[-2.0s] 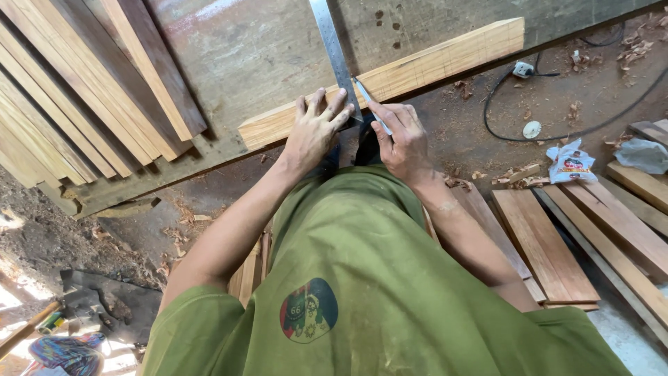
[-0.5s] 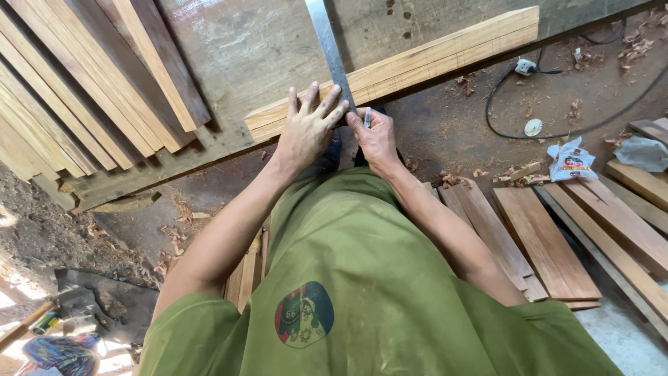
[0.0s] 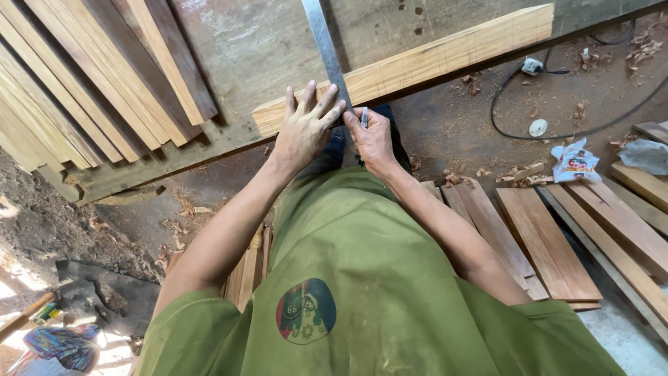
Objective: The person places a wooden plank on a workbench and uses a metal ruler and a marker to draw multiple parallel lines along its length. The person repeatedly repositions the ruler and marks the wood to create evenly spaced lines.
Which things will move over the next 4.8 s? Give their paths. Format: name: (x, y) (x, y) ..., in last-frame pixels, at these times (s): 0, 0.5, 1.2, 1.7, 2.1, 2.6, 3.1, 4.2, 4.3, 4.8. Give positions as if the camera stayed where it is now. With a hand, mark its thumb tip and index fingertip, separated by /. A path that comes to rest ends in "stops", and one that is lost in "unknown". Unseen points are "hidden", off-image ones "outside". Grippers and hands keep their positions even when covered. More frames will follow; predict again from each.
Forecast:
slim white marker pen: (363, 123) (364, 122) (390, 122) (361, 104) (371, 130) (362, 135) (357, 130) (369, 121) (387, 123) (367, 111)
right hand: (345, 112)/(344, 117) (348, 110)/(344, 116) (383, 117)/(375, 122) (358, 116)/(353, 100) (372, 136)/(367, 128) (350, 113)/(345, 116) (340, 115)/(338, 117) (360, 120)/(358, 123) (379, 116)/(369, 121) (371, 123)/(364, 106)

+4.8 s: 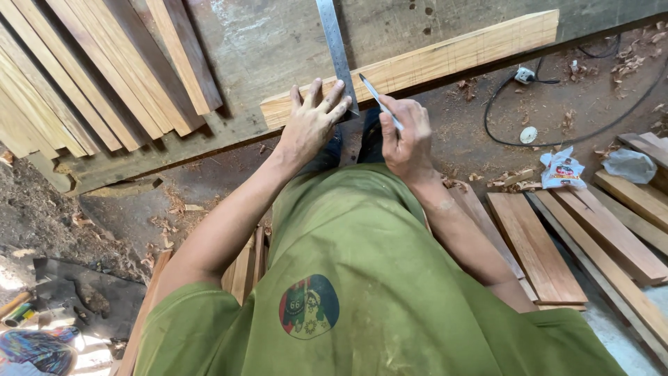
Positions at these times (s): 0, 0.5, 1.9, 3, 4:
metal try square ruler: (337, 52) (339, 54) (321, 58) stops
slim white marker pen: (381, 102) (375, 122) (350, 138) (348, 137) (356, 104)
left hand: (328, 128)/(347, 103) (328, 126)/(347, 103) (313, 132)/(332, 105) (312, 129)/(330, 106) (313, 134)/(330, 110)
right hand: (385, 115)/(378, 98) (375, 133)/(369, 118) (332, 116)/(331, 120) (331, 117)/(330, 120) (356, 117)/(351, 100)

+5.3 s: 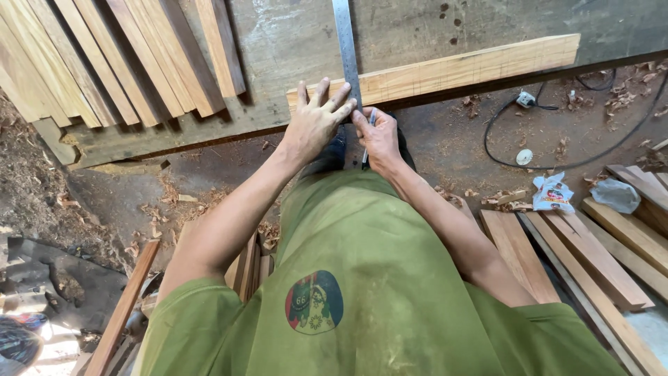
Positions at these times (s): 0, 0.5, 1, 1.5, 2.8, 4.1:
metal try square ruler: (348, 52) (338, 55) (341, 56) (342, 57) (343, 56) (322, 46)
slim white marker pen: (368, 134) (364, 134) (365, 134) (365, 133) (379, 126) (348, 137)
left hand: (333, 123)/(352, 105) (325, 127)/(344, 107) (327, 126)/(347, 106) (327, 127)/(346, 107) (325, 126)/(347, 107) (315, 130)/(332, 109)
right hand: (353, 112)/(351, 116) (345, 113)/(344, 116) (347, 112)/(347, 117) (347, 113)/(347, 118) (381, 133)/(373, 123) (332, 118)/(331, 119)

